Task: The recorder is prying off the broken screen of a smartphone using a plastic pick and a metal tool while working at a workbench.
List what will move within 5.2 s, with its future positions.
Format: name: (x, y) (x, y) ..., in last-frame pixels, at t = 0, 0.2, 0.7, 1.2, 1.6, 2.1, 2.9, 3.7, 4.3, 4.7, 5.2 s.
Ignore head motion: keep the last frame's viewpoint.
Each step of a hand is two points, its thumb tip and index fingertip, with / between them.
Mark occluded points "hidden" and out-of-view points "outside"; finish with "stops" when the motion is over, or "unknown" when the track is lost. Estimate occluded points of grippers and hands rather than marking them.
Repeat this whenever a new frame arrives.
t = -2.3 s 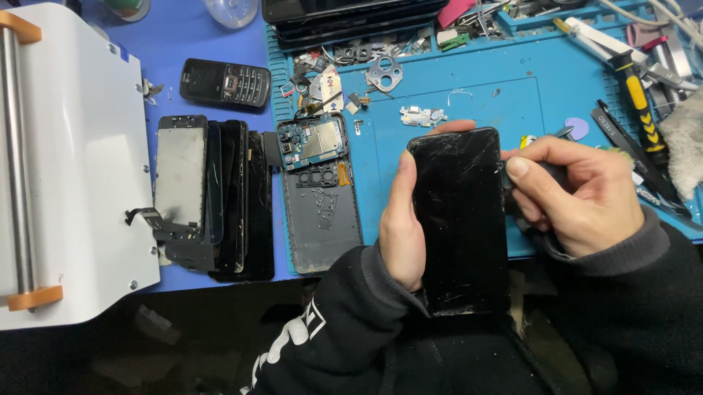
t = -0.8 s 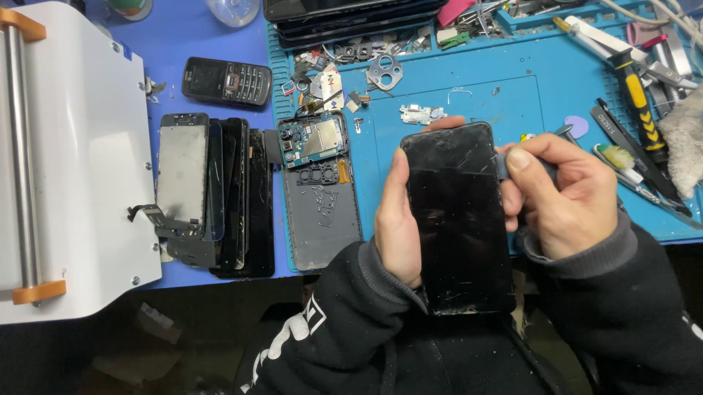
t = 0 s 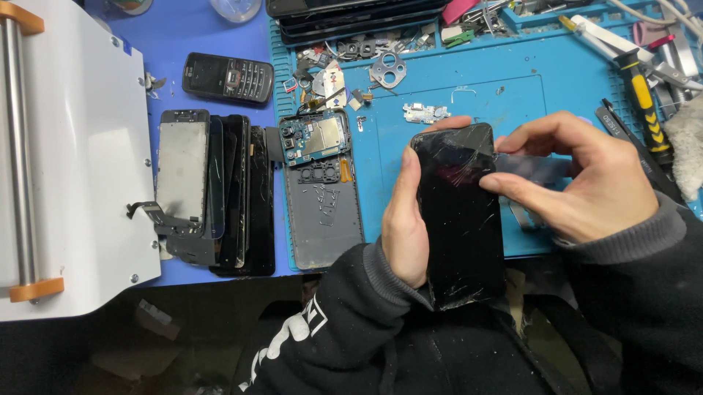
cracked black smartphone: (460, 216) (462, 218) (467, 224) (461, 223) (428, 206) (436, 201) (436, 198) (470, 212) (470, 218) (476, 210) (473, 221)
translucent blue plastic pick: (532, 169) (534, 174) (533, 173) (524, 161) (472, 125) (489, 125) (492, 126) (556, 181) (555, 183) (550, 176) (541, 171)
left hand: (404, 147)/(465, 123) (409, 149)/(466, 123) (418, 142)/(474, 125) (393, 139)/(463, 114) (336, 163)/(382, 111) (345, 155)/(400, 109) (343, 150)/(404, 109) (412, 138)/(480, 131) (413, 136)/(485, 128) (423, 140)/(480, 128) (418, 135)/(485, 117)
right hand: (495, 185)/(511, 146) (505, 162)/(511, 148) (507, 156)/(514, 142) (554, 123)/(569, 118) (534, 132)/(546, 127) (519, 137)/(523, 125) (538, 140)/(536, 134) (529, 177)/(515, 168) (534, 177)/(522, 186) (510, 173)/(517, 165) (515, 159)/(515, 149)

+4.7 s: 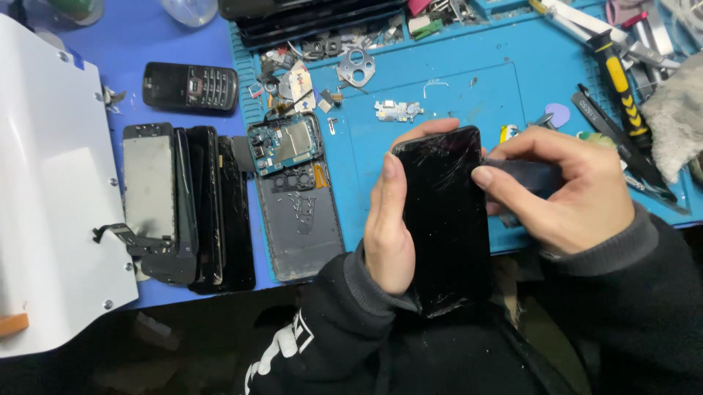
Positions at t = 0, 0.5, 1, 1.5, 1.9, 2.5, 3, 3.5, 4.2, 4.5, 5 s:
cracked black smartphone: (446, 221) (442, 234) (445, 237) (406, 212) (406, 210) (428, 216) (434, 218) (444, 223) (444, 221) (429, 218) (425, 216)
translucent blue plastic pick: (524, 176) (515, 171) (511, 169) (444, 127) (450, 130) (498, 149) (505, 168) (524, 178) (520, 177) (501, 158) (497, 158)
left hand: (384, 153)/(446, 134) (377, 150)/(447, 124) (384, 153)/(452, 128) (302, 170)/(356, 117) (305, 171)/(358, 116) (340, 157)/(406, 123) (358, 153)/(429, 127) (390, 161)/(451, 138) (378, 151)/(446, 134) (352, 153)/(423, 122) (340, 155)/(412, 124)
right hand: (484, 175)/(491, 166) (487, 161)/(488, 150) (500, 150)/(508, 140) (491, 135)/(495, 127) (478, 147)/(499, 133) (500, 152)/(512, 134) (522, 150)/(515, 134) (488, 164)/(491, 156) (485, 154)/(503, 152) (546, 119)/(557, 123) (539, 137)/(526, 124)

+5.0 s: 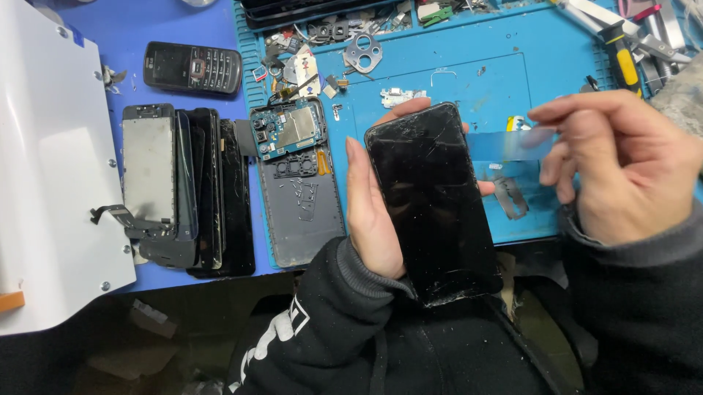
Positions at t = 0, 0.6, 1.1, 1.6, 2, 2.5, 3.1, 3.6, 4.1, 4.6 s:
cracked black smartphone: (433, 204) (442, 211) (441, 203) (448, 202) (447, 203) (439, 207) (440, 205) (426, 199) (435, 216) (423, 219)
translucent blue plastic pick: (510, 146) (525, 165) (526, 187) (503, 185) (502, 193) (512, 190) (507, 187) (502, 173) (509, 187) (495, 190)
left hand: (347, 136)/(423, 107) (372, 139)/(440, 122) (359, 131)/(429, 107) (392, 141)/(451, 127) (386, 138)/(450, 124) (368, 134)/(438, 117) (375, 136)/(438, 121) (341, 135)/(410, 100) (350, 147)/(419, 112) (338, 142)/(401, 109)
right hand: (557, 126)/(543, 112) (491, 166)/(492, 163) (500, 185)/(496, 173) (488, 142)/(491, 137) (488, 146)/(490, 144) (516, 140)/(526, 135) (507, 132)/(504, 125) (683, 158)/(666, 160) (637, 144)/(644, 136) (644, 158)/(642, 141)

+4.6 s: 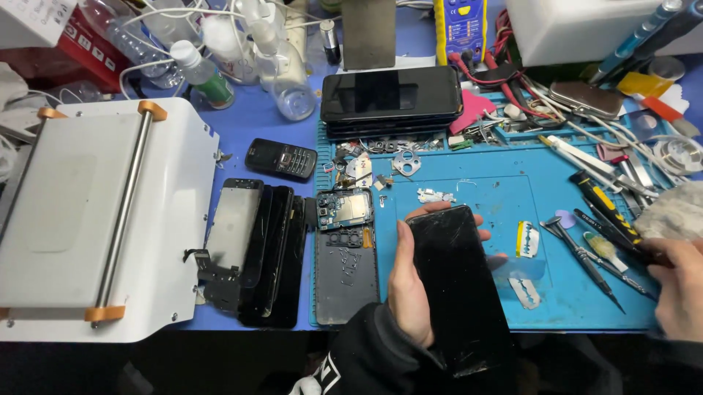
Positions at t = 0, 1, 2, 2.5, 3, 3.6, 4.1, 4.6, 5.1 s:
cracked black smartphone: (459, 287) (465, 284) (469, 269) (473, 272) (472, 280) stops
black metal tweezers: (617, 241) (624, 261) (550, 248) (548, 254) (538, 265) (582, 297) (553, 262) (548, 268) (558, 262)
left hand: (397, 222)/(444, 205) (407, 219)/(456, 205) (416, 211)/(467, 215) (423, 215)/(469, 211) (419, 218)/(468, 215) (414, 219)/(461, 217) (418, 219)/(464, 218) stops
right hand: (660, 274)/(652, 258) (588, 247)/(614, 240) (519, 251)/(542, 249) (515, 251)/(539, 243) (509, 260)/(527, 251) (572, 268)/(565, 243) (511, 257)/(545, 252) (506, 258)/(535, 255) (513, 260)/(546, 250)

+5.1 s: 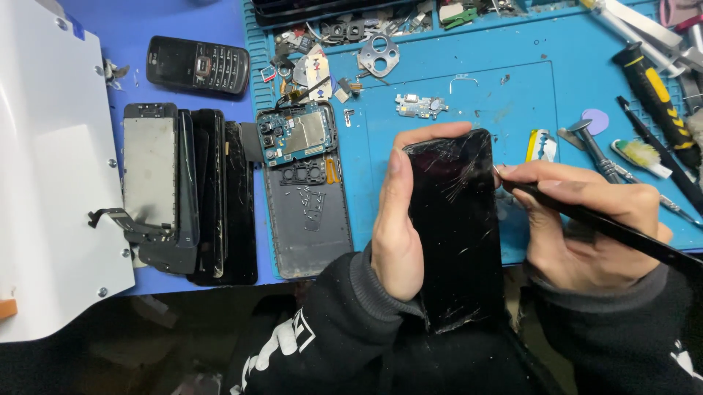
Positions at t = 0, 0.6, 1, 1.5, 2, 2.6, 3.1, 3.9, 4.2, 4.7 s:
cracked black smartphone: (455, 230) (464, 242) (464, 243) (464, 245) (470, 245) (459, 233) (459, 239) (464, 251) (463, 254) (458, 254)
translucent blue plastic pick: (515, 222) (525, 224) (534, 225) hidden hidden (530, 221) (532, 245) (526, 247) (540, 260) (544, 256)
black metal tweezers: (604, 227) (586, 238) (636, 229) (615, 223) (607, 251) (616, 231) (631, 230) (581, 273) (579, 280) (607, 266)
left hand: (394, 149)/(460, 140) (394, 146)/(469, 133) (396, 149)/(473, 136) (397, 150)/(475, 136) (401, 148)/(479, 136) (392, 139)/(465, 121) (396, 155)/(466, 146) (399, 160)/(471, 145) (397, 160)/(471, 145) (391, 159)/(464, 144)
right hand: (517, 191)/(568, 180) (527, 190)/(558, 180) (554, 177)/(588, 148) (525, 195)/(577, 179) (529, 198)/(582, 193) (526, 180)/(585, 184) (538, 194)/(606, 184) (512, 217)/(557, 202) (511, 227)/(551, 217) (529, 209)/(582, 213)

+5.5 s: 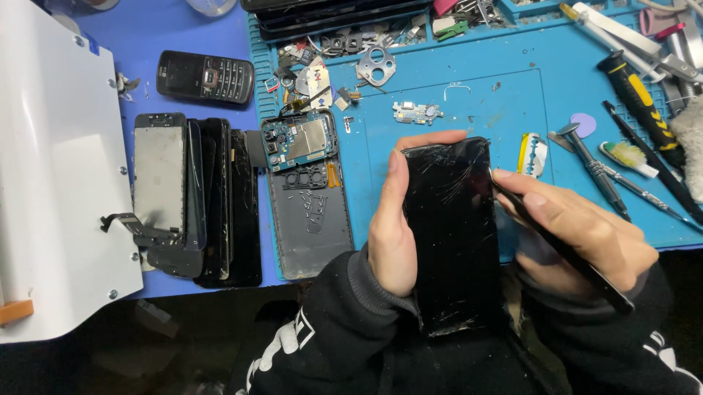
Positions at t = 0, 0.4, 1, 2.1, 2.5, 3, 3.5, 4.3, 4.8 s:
translucent blue plastic pick: (526, 238) (528, 242) (528, 240) (530, 240) (528, 240) (511, 237) (527, 240) (507, 207) hidden
black metal tweezers: (565, 247) (560, 246) (584, 238) (572, 234) (593, 231) (556, 243) (619, 222) (570, 175) (537, 166)
right hand: (499, 207)/(536, 189) (502, 207)/(541, 200) (504, 199)/(551, 191) (513, 191)/(554, 190) (505, 191)/(568, 184) (492, 200)/(534, 186) (548, 174)/(593, 185) (508, 172)/(515, 142) (500, 162)/(509, 150)

